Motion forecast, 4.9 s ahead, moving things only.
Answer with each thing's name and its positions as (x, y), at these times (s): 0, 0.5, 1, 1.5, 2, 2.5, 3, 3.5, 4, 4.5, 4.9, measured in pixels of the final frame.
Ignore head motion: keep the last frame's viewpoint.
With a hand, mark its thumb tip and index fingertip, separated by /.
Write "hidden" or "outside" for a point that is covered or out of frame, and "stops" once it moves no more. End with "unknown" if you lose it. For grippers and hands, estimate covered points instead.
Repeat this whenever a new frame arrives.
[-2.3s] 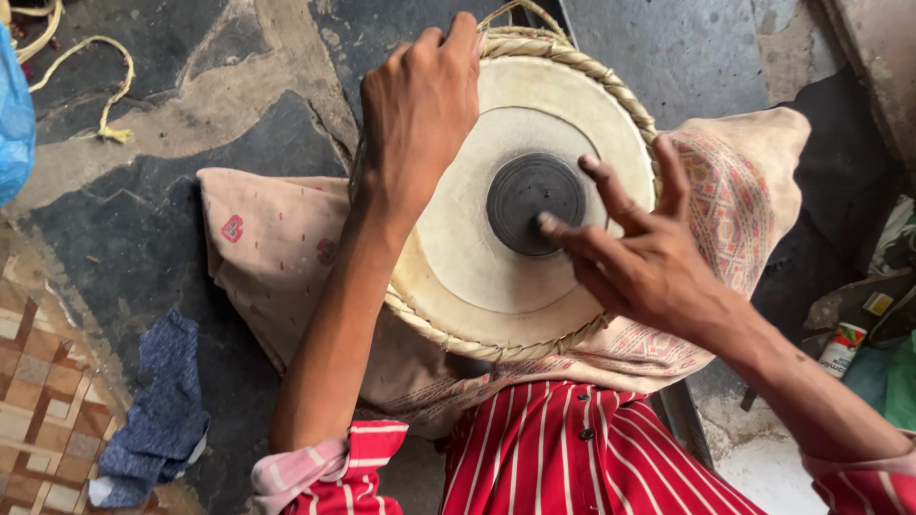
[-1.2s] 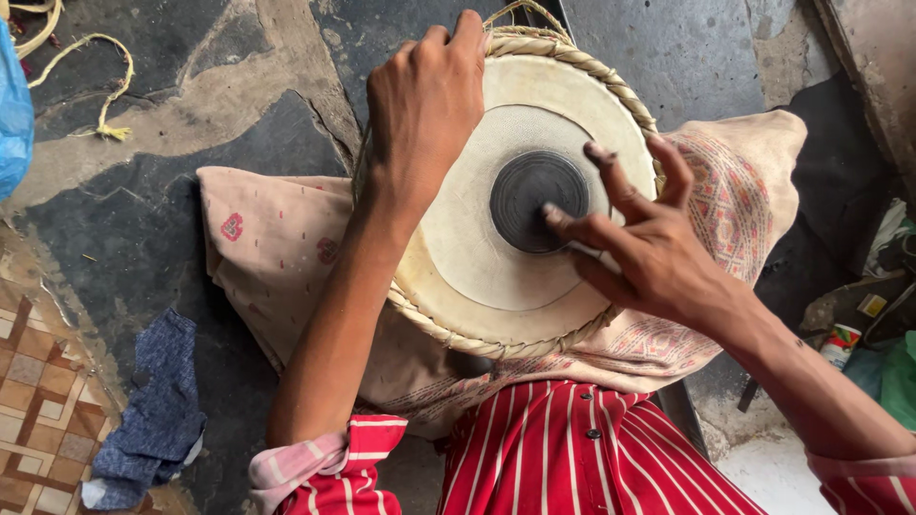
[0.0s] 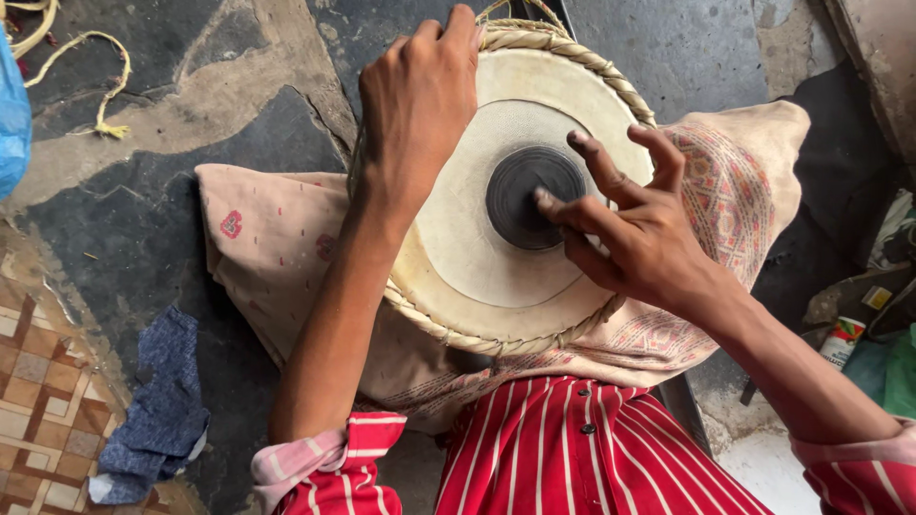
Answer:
left hand: (478, 33)/(458, 32) (477, 32)/(458, 25) (479, 30)/(458, 27) (480, 30)/(460, 17) (478, 33)/(455, 33) (400, 64)/(389, 50) (464, 38)/(449, 21) (455, 47)/(442, 26) (448, 46)/(439, 28) stops
right hand: (565, 229)/(544, 206) (544, 214)/(524, 177) (554, 242)/(520, 217) (562, 247)/(541, 218) (558, 211)/(537, 175) (623, 174)/(617, 134) (666, 180)/(703, 117) (813, 246)/(885, 228) (731, 245)/(794, 221) (711, 247)/(749, 219) (690, 265)/(720, 220)

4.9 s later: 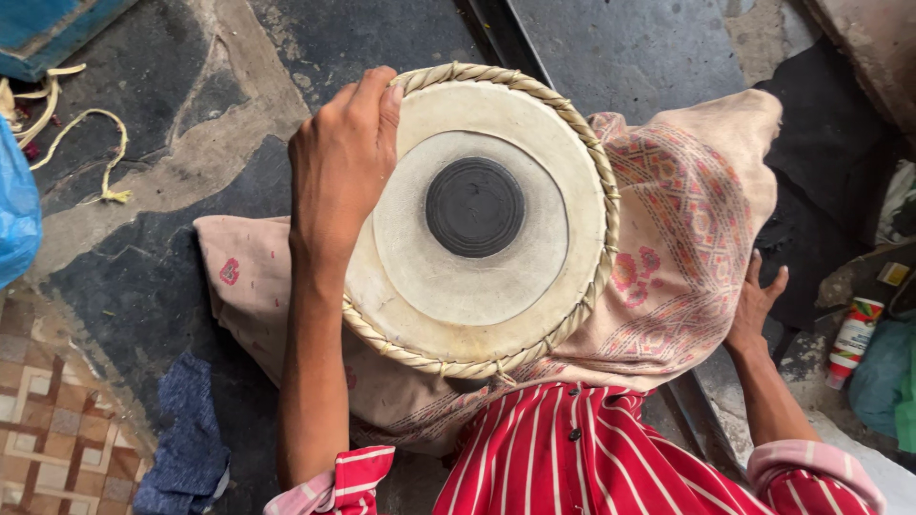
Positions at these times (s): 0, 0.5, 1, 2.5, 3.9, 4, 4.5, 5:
tabla drum with cream head, black center patch and braided rim: (467, 220) (467, 221) (466, 220) (487, 221) stops
left hand: (397, 91)/(389, 74) (394, 91)/(387, 77) (395, 88)/(388, 76) (418, 103)/(397, 91) (422, 110)/(398, 113) stops
right hand: (682, 262)/(707, 213) (688, 254)/(715, 207) (705, 252)/(713, 233) (542, 235)/(503, 201) (544, 238)/(502, 222) (533, 232)/(491, 215) (530, 242)/(493, 229) (544, 242)/(505, 229)

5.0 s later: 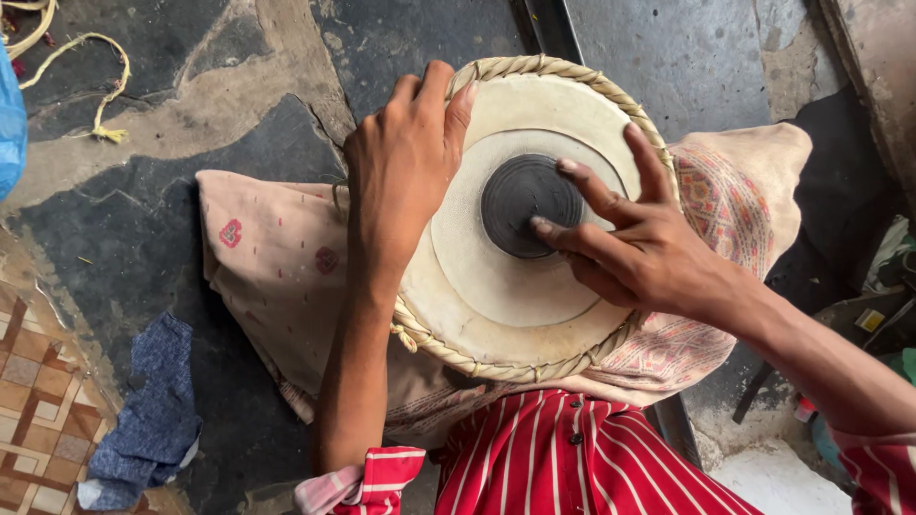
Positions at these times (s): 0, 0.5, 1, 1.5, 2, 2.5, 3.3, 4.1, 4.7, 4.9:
left hand: (471, 88)/(444, 88) (472, 89)/(442, 89) (474, 87)/(444, 87) (475, 88)/(445, 88) (472, 88)/(442, 87) (473, 90)/(443, 87) (471, 89)/(441, 88) (465, 89)/(440, 82) (466, 94)/(440, 81) (447, 94)/(430, 84)
right hand: (576, 244)/(542, 226) (573, 236)/(544, 208) (560, 224)/(539, 200) (544, 237)/(523, 209) (566, 244)/(534, 232) (577, 233)/(546, 216) (566, 244)/(537, 232) (550, 247)/(527, 230) (623, 237)/(620, 207) (671, 227)/(676, 188)

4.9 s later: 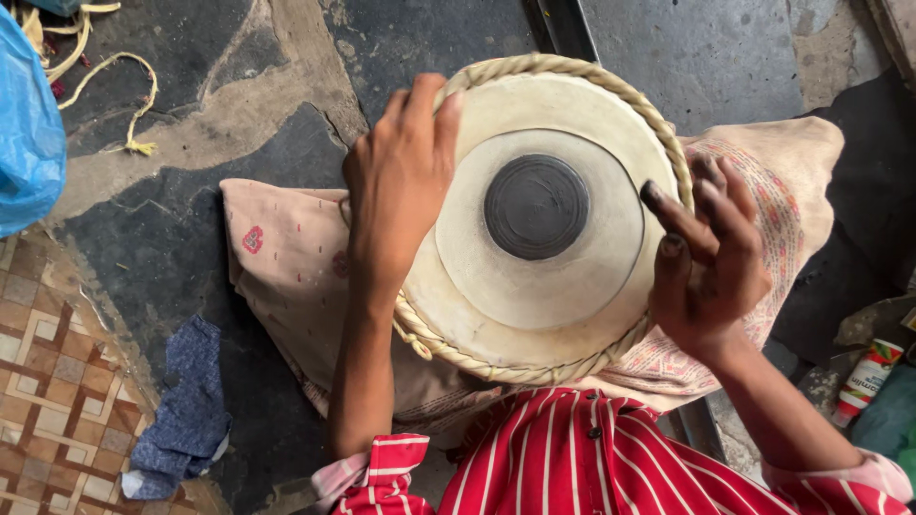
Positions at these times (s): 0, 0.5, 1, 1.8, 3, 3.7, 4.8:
left hand: (452, 99)/(436, 89) (405, 185)/(376, 179) (477, 100)/(470, 73) (475, 89)/(473, 71) (471, 89)/(467, 67) stops
right hand: (683, 227)/(688, 187) (658, 145)/(651, 101) (584, 259)/(575, 222) (576, 239)/(541, 211) (548, 254)/(521, 232) (537, 240)/(513, 205) (542, 249)/(511, 221)

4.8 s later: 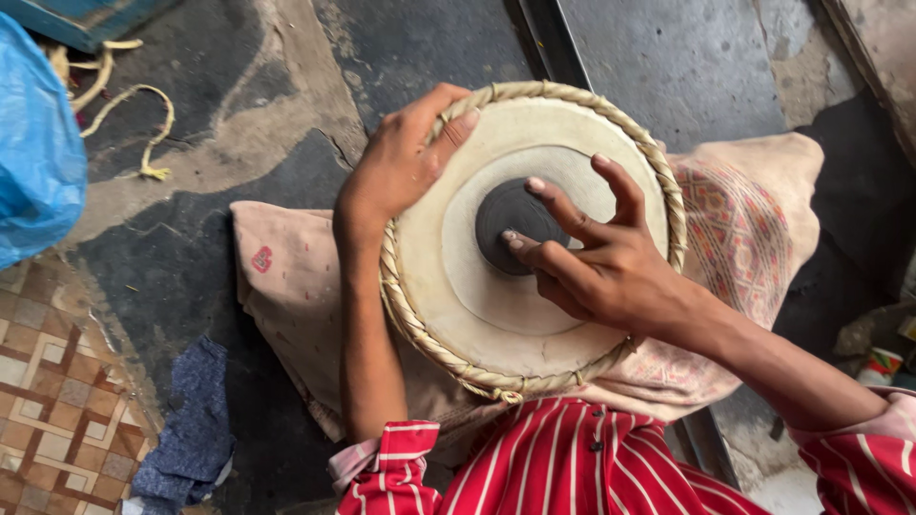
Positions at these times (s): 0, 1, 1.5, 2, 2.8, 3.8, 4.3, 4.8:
left hand: (471, 115)/(466, 101) (473, 116)/(468, 102) (473, 115)/(470, 101) (472, 114)/(465, 97) (427, 137)/(419, 119) (419, 150)/(403, 131) (422, 150)/(403, 129) (435, 140)/(417, 116)
right hand: (545, 263)/(515, 236) (559, 259)/(532, 228) (536, 247)/(519, 215) (537, 263)/(509, 231) (663, 233)/(672, 200) (701, 254)/(747, 217) (690, 250)/(736, 217) (575, 257)/(552, 225)

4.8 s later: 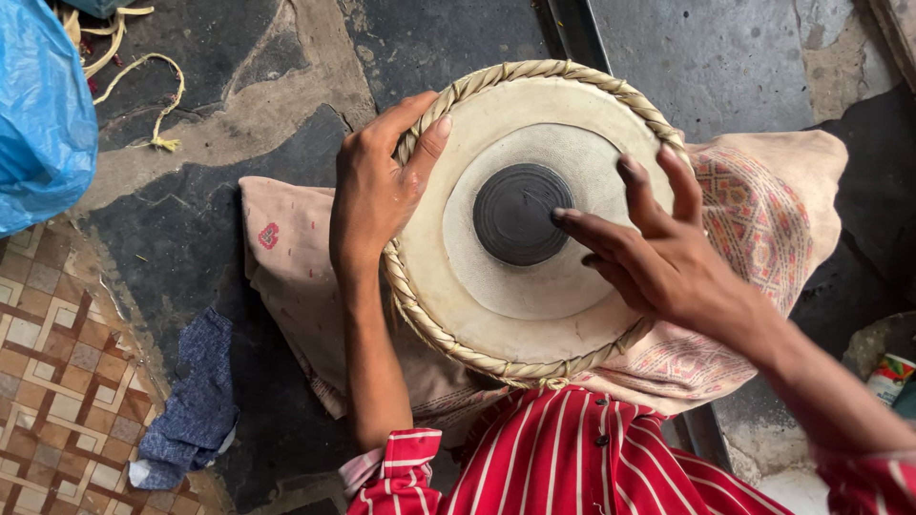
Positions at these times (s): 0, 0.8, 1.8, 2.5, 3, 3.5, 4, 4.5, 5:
left hand: (447, 118)/(429, 93) (444, 116)/(431, 95) (441, 118)/(431, 99) (437, 125)/(428, 114) (346, 227)/(350, 255) (464, 128)/(455, 89) (463, 113)/(459, 80) stops
right hand: (585, 245)/(563, 211) (571, 253)/(551, 242) (553, 231)/(517, 207) (589, 256)/(589, 226) (609, 134)/(590, 89) (573, 300)/(533, 260) (558, 272)/(531, 229) (553, 278)/(526, 255) (570, 276)/(531, 254)

